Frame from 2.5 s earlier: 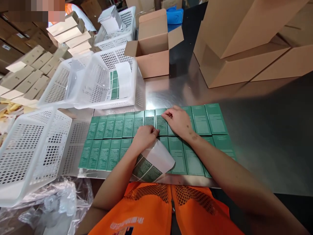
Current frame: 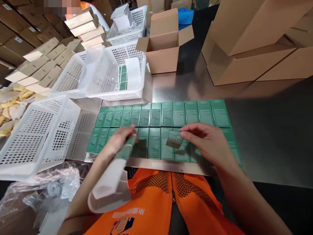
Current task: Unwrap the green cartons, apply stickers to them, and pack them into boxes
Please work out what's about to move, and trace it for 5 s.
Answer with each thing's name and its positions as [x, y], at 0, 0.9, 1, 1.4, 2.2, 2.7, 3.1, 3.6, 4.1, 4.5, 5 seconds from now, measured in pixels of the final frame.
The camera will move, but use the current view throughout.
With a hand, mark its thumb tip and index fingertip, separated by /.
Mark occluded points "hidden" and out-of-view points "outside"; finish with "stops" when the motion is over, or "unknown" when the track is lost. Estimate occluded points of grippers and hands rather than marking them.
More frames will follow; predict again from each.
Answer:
white sticker backing sheet: [112, 180] [142, 198] [142, 197] [142, 197] [151, 153] [144, 151] [163, 157] [165, 152] [165, 152] [161, 152] [160, 149]
green printed sticker: [175, 139] [169, 144] [169, 144] [172, 142] stops
green printed sticker: hidden hidden hidden hidden [155, 140] [179, 164] [186, 114] [182, 114] stops
left hand: [135, 125]/[133, 136] [164, 154]/[158, 163] [164, 155]/[159, 163] [163, 155]/[158, 165] [134, 118]/[133, 131] [143, 109]/[141, 123] [180, 122]/[176, 127] [176, 122]/[174, 129] [175, 122]/[174, 128] [167, 115]/[163, 125] [157, 111]/[158, 111]
right hand: [180, 132]/[181, 133] [172, 137]/[171, 133] [172, 137]/[171, 133] [170, 136]/[173, 129] [161, 139]/[162, 135] [190, 158]/[191, 164] [188, 105]/[190, 105] [182, 108]/[183, 109] [182, 109]/[184, 108] [178, 125]/[181, 105] [167, 125]/[167, 124]

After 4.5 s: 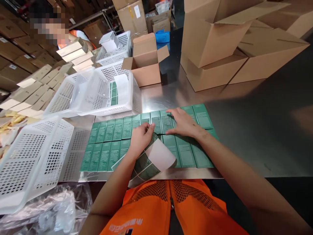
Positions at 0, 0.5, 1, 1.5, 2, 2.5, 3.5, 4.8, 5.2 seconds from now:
white sticker backing sheet: [152, 160] [148, 157] [138, 161] [141, 185] [148, 201] [149, 199] [145, 149] [155, 150] [141, 184]
green printed sticker: hidden [147, 136] [142, 140] [178, 150] [172, 151] [171, 152] hidden hidden [176, 149]
green printed sticker: hidden hidden hidden hidden hidden hidden [151, 161] [169, 163] [203, 151]
left hand: [154, 124]/[152, 133] [142, 122]/[144, 121] [142, 132]/[142, 124] [154, 145]/[157, 145] [171, 162]/[165, 170] [170, 163]/[166, 171] [127, 108]/[131, 117] [146, 127]/[139, 132] [173, 141]/[172, 150]
right hand: [166, 132]/[167, 113] [152, 134]/[153, 132] [146, 153]/[143, 158] [184, 139]/[186, 140] [173, 142]/[174, 142] [173, 143]/[173, 145] [156, 160]/[164, 137] [187, 162]/[180, 169] [205, 139]/[203, 138]

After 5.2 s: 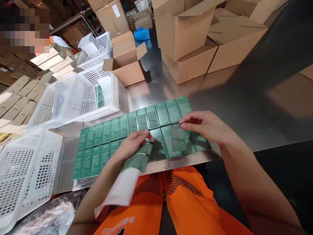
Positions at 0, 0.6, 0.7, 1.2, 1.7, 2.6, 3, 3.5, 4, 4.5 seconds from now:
white sticker backing sheet: [127, 180] [153, 203] [152, 203] [155, 201] [151, 194] [133, 162] [149, 160] [151, 160] [151, 159] [155, 159]
green printed sticker: [179, 138] [171, 143] stops
green printed sticker: hidden hidden hidden hidden hidden [161, 125] [162, 116] stops
left hand: [155, 134]/[157, 143] [171, 153]/[168, 163] [171, 153]/[168, 163] [171, 153]/[167, 163] [165, 146]/[164, 155] [138, 120]/[142, 123] [161, 122]/[160, 128] [160, 121]/[158, 119] [162, 123]/[160, 122] [161, 122]/[158, 128]
right hand: [180, 127]/[181, 126] [170, 134]/[171, 135] [170, 134]/[171, 135] [170, 134]/[172, 136] [171, 132]/[172, 120] [167, 119]/[171, 121] [160, 106]/[166, 107] [160, 108]/[165, 109] [163, 106]/[168, 106] [163, 108]/[167, 109]

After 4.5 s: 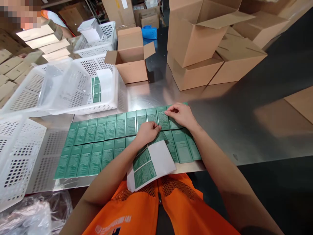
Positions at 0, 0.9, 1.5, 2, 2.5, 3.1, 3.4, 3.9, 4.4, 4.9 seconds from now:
white sticker backing sheet: [151, 164] [153, 160] [153, 154] [157, 141] [157, 168] [169, 162] [170, 162] [167, 160] [150, 137] [144, 140]
green printed sticker: hidden hidden [153, 128] [142, 174] [181, 120] [176, 117] stops
left hand: [160, 126]/[157, 132] [160, 127]/[160, 131] [144, 114]/[146, 117] [146, 122]/[148, 115] [175, 125]/[173, 132] [174, 125]/[173, 132] [174, 125]/[171, 132] [169, 121]/[166, 130] [129, 103]/[134, 116] [126, 108]/[127, 106]
right hand: [165, 112]/[168, 113] [164, 113]/[170, 105] [157, 128]/[159, 127] [160, 177]/[154, 185] [182, 110]/[184, 111] [176, 110]/[177, 112] [175, 111]/[175, 112] [176, 109]/[181, 99] [175, 123]/[179, 101] [157, 141]/[150, 133]

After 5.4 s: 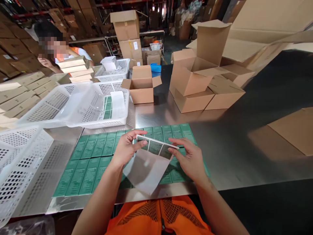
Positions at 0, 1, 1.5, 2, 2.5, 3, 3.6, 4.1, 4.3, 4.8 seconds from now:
white sticker backing sheet: [148, 163] [163, 199] [172, 220] [176, 220] [177, 219] [181, 179] [170, 195] [184, 212] [187, 215] [189, 214]
green printed sticker: [166, 151] [225, 181] [189, 165] [186, 166] [185, 165] [189, 164] [195, 161] stops
green printed sticker: hidden hidden hidden hidden hidden [186, 169] [222, 177] [202, 165] [201, 164] [200, 163]
green printed sticker: hidden hidden hidden hidden hidden [176, 152] [177, 168] [197, 190] stops
right hand: [170, 146]/[168, 139] [243, 169]/[239, 168] [192, 155]/[191, 155] [186, 156]/[187, 158] [185, 158]/[184, 151] [194, 174]/[195, 170] [229, 168]/[231, 168] [203, 155]/[204, 157] [200, 155]/[202, 157] [198, 156]/[200, 157]

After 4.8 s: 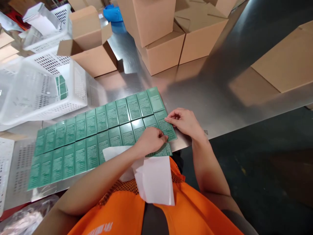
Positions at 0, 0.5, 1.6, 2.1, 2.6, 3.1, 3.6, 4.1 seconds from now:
white sticker backing sheet: [151, 174] [148, 171] [28, 162] hidden hidden hidden hidden hidden
green printed sticker: [163, 150] [158, 145] hidden hidden [151, 94] [157, 96] [157, 101] [157, 102]
left hand: [167, 136]/[162, 145] [160, 128]/[157, 137] outside unknown
right hand: [165, 119]/[168, 120] [165, 118]/[177, 106] unknown

